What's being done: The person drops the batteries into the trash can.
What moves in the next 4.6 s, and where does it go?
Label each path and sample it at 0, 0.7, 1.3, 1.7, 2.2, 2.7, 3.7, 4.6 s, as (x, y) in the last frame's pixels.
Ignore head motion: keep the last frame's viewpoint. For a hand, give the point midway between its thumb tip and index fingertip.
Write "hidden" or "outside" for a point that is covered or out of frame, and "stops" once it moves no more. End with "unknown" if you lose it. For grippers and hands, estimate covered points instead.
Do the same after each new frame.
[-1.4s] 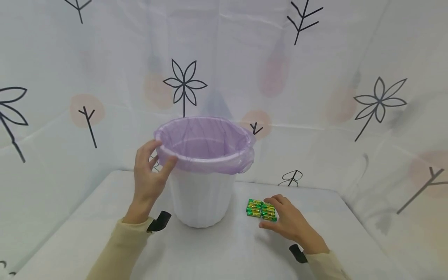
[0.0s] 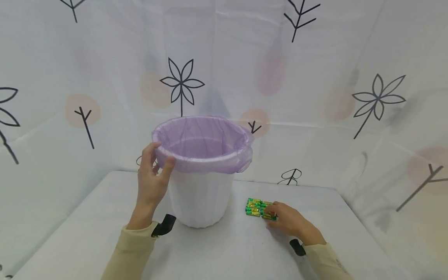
green and yellow battery: (270, 217) (267, 218) (267, 219) (267, 217) (268, 205) (263, 174) (211, 137) (207, 153)
right hand: (272, 222) (271, 223) (271, 222) (273, 219) (273, 207) (270, 178) (218, 139) (213, 145)

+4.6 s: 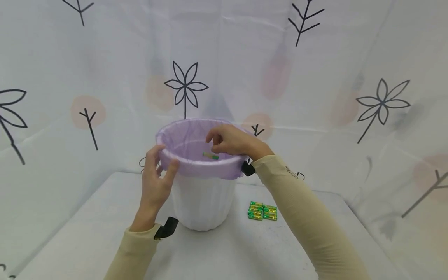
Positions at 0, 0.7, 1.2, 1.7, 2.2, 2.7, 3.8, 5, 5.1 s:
right hand: (216, 147) (231, 141) (268, 154) (275, 187) (272, 209) (274, 217) (273, 222) (276, 217) (276, 216)

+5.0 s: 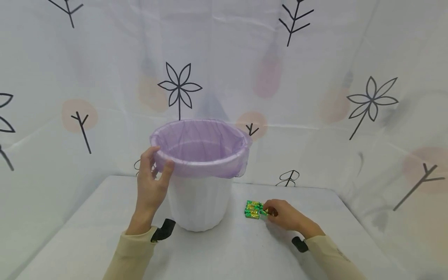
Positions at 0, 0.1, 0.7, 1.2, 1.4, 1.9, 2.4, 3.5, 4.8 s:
green and yellow battery: (266, 214) (266, 212) (270, 195) (268, 171) (263, 163) (240, 145) (222, 140) (208, 142) hidden
right hand: (272, 215) (272, 214) (274, 197) (273, 174) (269, 165) (247, 146) (229, 141) (214, 143) (236, 135)

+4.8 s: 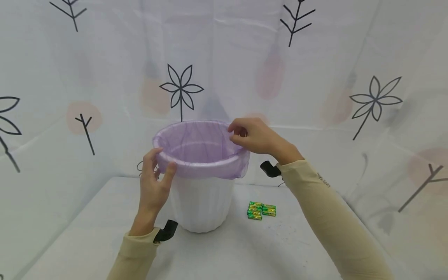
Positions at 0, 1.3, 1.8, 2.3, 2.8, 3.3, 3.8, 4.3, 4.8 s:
right hand: (238, 136) (268, 168) (264, 192) (261, 209) (258, 218) (257, 222) stops

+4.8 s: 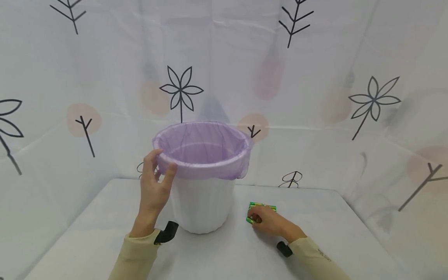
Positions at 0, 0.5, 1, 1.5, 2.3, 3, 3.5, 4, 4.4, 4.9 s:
green and yellow battery: (253, 221) (253, 222) (254, 214) (261, 203) (254, 155) (216, 138) (210, 141) (209, 141) hidden hidden
right hand: (257, 223) (257, 223) (261, 217) (266, 206) (260, 159) (224, 141) (216, 144) (214, 144) (214, 144) (225, 142)

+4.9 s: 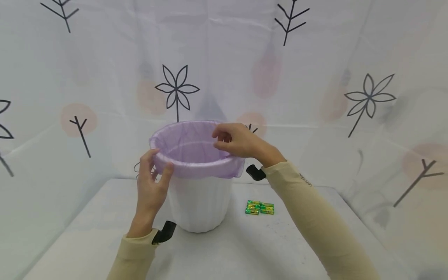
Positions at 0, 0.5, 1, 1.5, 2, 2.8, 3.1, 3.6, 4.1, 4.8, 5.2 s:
right hand: (221, 143) (245, 146) (259, 157) (262, 178) (257, 198) (256, 213) (256, 215) stops

